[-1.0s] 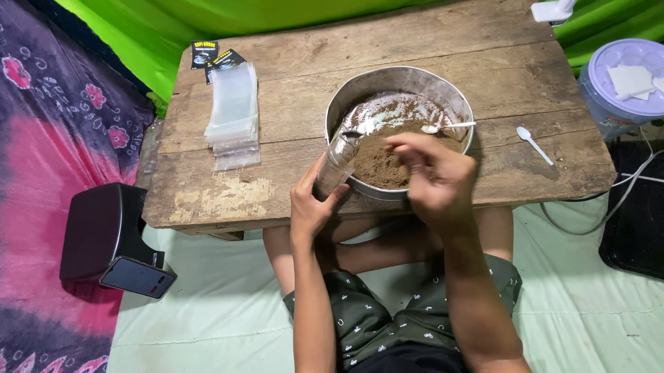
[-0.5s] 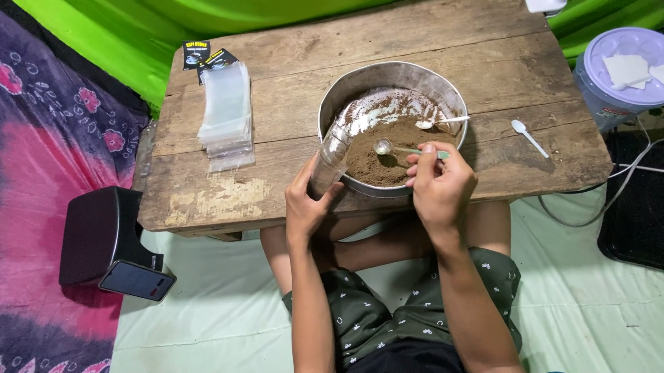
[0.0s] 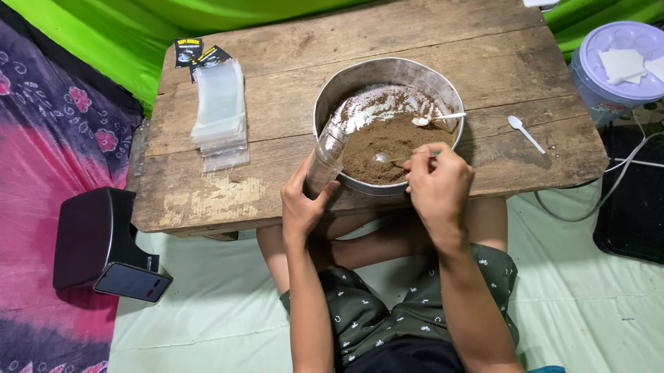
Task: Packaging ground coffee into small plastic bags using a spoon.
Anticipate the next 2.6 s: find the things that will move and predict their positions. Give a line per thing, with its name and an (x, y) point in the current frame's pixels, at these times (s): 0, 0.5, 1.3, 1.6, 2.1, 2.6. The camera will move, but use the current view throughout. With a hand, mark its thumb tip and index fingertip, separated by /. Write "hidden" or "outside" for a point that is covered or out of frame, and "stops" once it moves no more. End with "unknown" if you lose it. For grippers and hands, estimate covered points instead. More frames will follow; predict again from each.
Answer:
metal spoon with green handle: (407, 160) (426, 165) (429, 133) (356, 149) (414, 164) (415, 164)
right hand: (425, 150)/(414, 156) (450, 152)/(434, 157) (448, 124)/(430, 130) (358, 143)/(349, 150) (435, 159)/(420, 164) (435, 159)/(422, 163)

